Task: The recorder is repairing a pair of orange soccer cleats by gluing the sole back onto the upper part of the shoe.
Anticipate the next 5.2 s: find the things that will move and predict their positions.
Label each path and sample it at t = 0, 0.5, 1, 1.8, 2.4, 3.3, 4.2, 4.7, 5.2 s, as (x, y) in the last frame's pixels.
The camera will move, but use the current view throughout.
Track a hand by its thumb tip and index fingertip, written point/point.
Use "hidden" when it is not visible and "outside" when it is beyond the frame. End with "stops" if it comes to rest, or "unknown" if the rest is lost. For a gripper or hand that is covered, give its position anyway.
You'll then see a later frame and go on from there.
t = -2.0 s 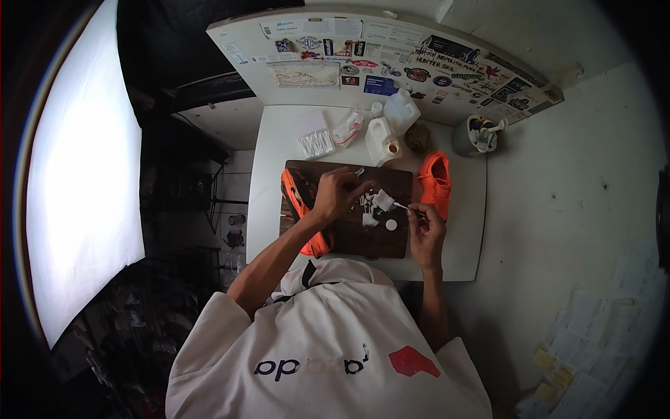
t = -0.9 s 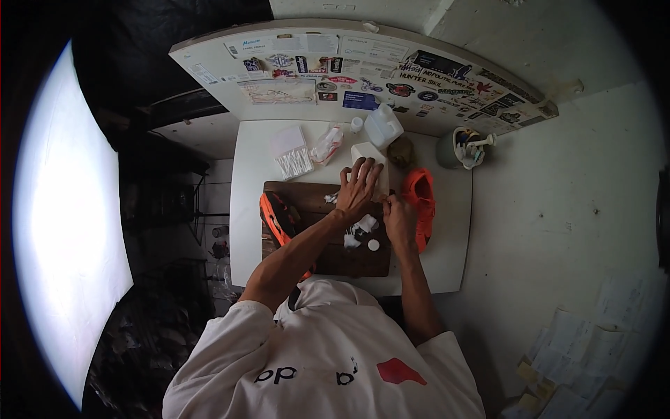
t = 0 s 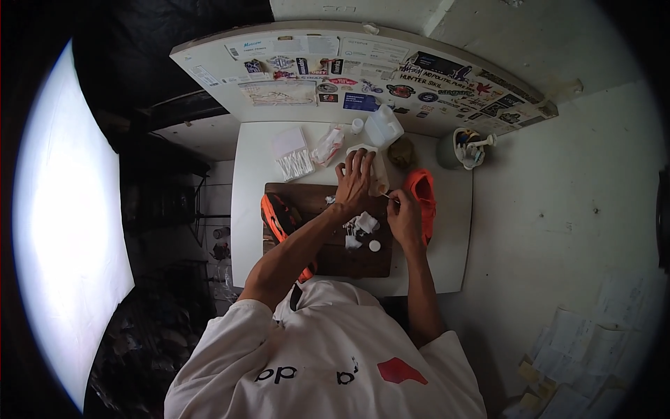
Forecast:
orange soccer cleat: (283, 228) (283, 228) (283, 228) (283, 228) (283, 228) (293, 245) (306, 234) (313, 266) (307, 265)
cotton swab: (388, 197) (385, 196) (383, 198) hidden hidden (379, 223) (352, 247) (361, 299) (360, 305)
left hand: (381, 193)/(372, 153) (378, 195)/(373, 155) (379, 194)/(376, 155) (378, 197)/(377, 157) (372, 192)/(375, 155) (292, 201)/(288, 197) (283, 218)/(283, 223) (315, 327)/(284, 251) (323, 323)/(312, 282)
right hand: (391, 200)/(392, 197) (388, 200)/(389, 191) (385, 199)/(387, 193) (386, 199)/(385, 195) (383, 198)/(383, 194) (375, 224)/(373, 222) (352, 248)/(348, 245) (360, 298)/(355, 292) (358, 308)/(359, 300)

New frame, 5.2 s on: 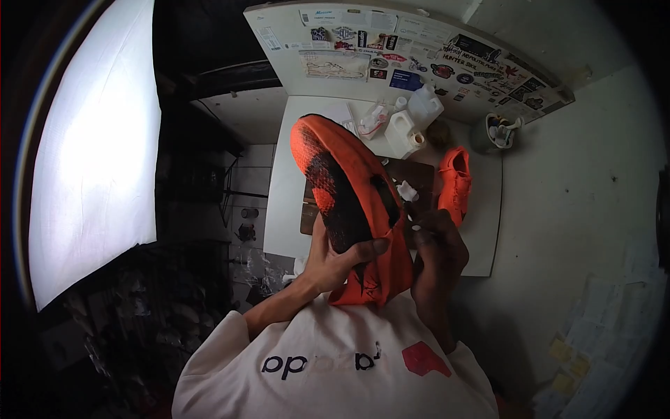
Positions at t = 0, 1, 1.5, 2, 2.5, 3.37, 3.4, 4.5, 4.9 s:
orange soccer cleat: (357, 211) (340, 213) (333, 218) (334, 219) (335, 217) stops
cotton swab: (420, 228) (379, 265) (386, 256) (379, 254) stops
left hand: (383, 245)/(370, 209) (369, 254)/(361, 211) (354, 257)/(357, 210) (353, 259)/(359, 214) (359, 252)/(361, 222) (360, 252)/(361, 212) (361, 251)/(361, 212) (363, 249)/(360, 218) (366, 249)/(364, 218)
right hand: (418, 231)/(420, 223) (382, 261)/(391, 255) (385, 257)/(395, 251) (382, 255)/(390, 248) (385, 251)/(390, 244) (389, 249)/(392, 243) (390, 248)/(392, 242) (390, 253)/(395, 245) (390, 257)/(392, 248)

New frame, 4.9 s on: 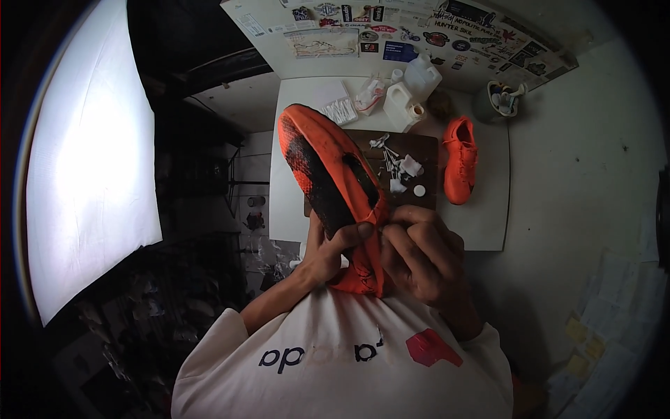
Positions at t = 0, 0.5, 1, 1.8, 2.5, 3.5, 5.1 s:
cotton swab: (381, 228) (391, 215) (388, 216) (392, 215) (392, 213) (398, 214) (399, 211)
left hand: (366, 229)/(363, 196) (373, 227)/(359, 192) (373, 228)/(359, 195) (375, 227)/(361, 191) (376, 225)/(363, 189) (383, 227)/(376, 197) (384, 226)/(367, 186)
right hand: (391, 236)/(393, 227) (395, 221)/(402, 210) (395, 217)/(400, 209) (400, 218)/(403, 210) (396, 216)/(402, 207) (401, 216)/(406, 209) (401, 212)/(407, 208)

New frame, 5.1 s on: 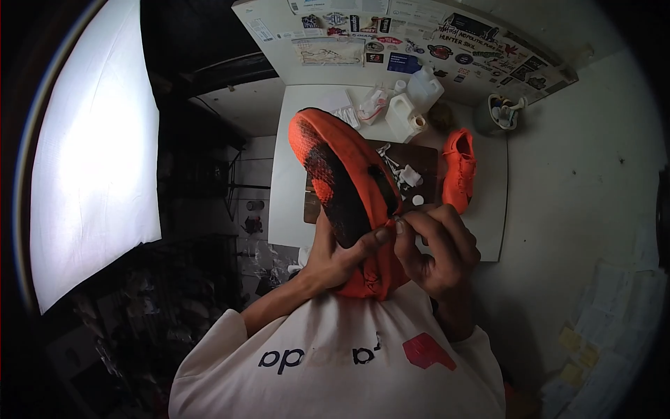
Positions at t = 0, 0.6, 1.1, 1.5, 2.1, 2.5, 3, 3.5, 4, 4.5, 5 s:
orange soccer cleat: (352, 198) (352, 197) (351, 196) (356, 195) (358, 197) (355, 199) (361, 192) (345, 239) (331, 260) stops
cotton swab: (399, 219) (398, 216) (396, 214) (401, 215) (403, 218) (405, 219) (438, 203) (405, 238) (386, 251) (388, 246) (381, 254)
left hand: (383, 233)/(369, 195) (385, 233)/(369, 195) (385, 233)/(366, 194) (389, 233)/(367, 192) (389, 238)/(369, 194) (388, 236)/(367, 192) (378, 212)/(360, 176) (367, 218)/(370, 214) (366, 234)/(366, 243) stops
right hand: (401, 221)/(407, 216) (400, 220)/(409, 216) (402, 217)/(407, 216) (404, 219)/(409, 216) (405, 221)/(412, 220) (405, 221)/(411, 219) (430, 211)/(437, 204) (410, 237)/(414, 230) (390, 257)/(392, 253) (392, 249)/(393, 247) (392, 251)/(392, 248)

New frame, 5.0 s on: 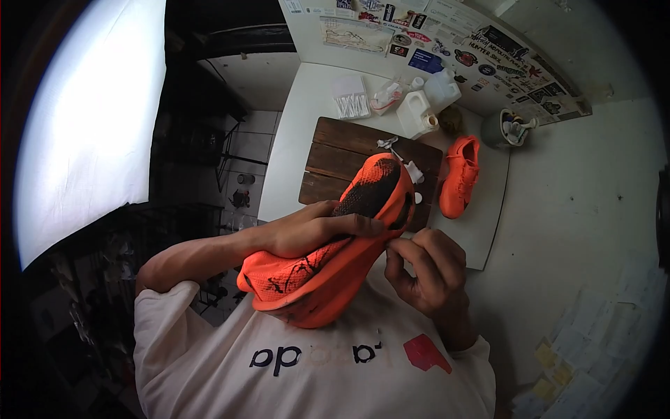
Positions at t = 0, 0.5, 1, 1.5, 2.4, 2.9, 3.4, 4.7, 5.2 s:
cotton swab: (388, 245) (388, 246) (396, 238) (392, 243) (384, 253) (397, 241) (391, 248) (393, 247) (380, 256)
right hand: (399, 243)/(401, 240) (396, 247)/(401, 244) (397, 246)/(406, 245) (399, 243)/(408, 240) (394, 253)/(394, 250) (403, 243)/(406, 240) (398, 248)/(401, 245) (398, 249)/(402, 246) (389, 253)/(395, 254)

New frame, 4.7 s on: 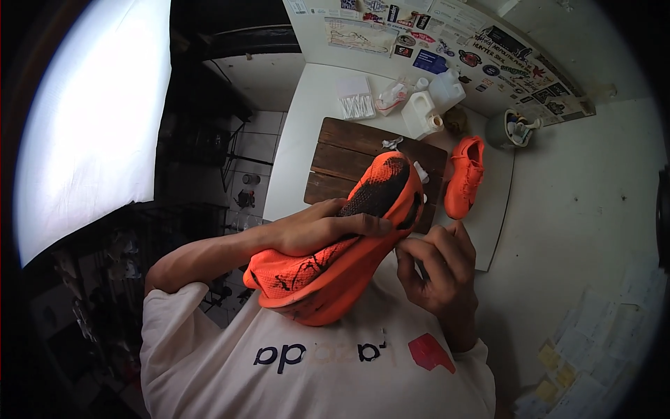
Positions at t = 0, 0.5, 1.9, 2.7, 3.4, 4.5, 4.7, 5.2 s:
orange soccer cleat: (340, 244) (339, 245) (341, 242) (349, 226) (349, 232) (364, 180) stops
cotton swab: (397, 246) (384, 255) (394, 245) (458, 235) (428, 235) (418, 213) (419, 211) (412, 212)
left hand: (387, 224)/(382, 235) (387, 224)/(379, 236) (388, 220)/(379, 229) (374, 219)/(378, 199) (383, 219)/(378, 202) (387, 216)/(387, 166) (390, 212)/(386, 165) (390, 213)/(389, 170)
right hand: (402, 248)/(406, 245) (394, 252)/(399, 253) (398, 246)/(404, 246) (451, 237)/(460, 227) (428, 237)/(436, 230) (420, 213)/(432, 204) (417, 216)/(430, 213) (405, 214)/(426, 206)

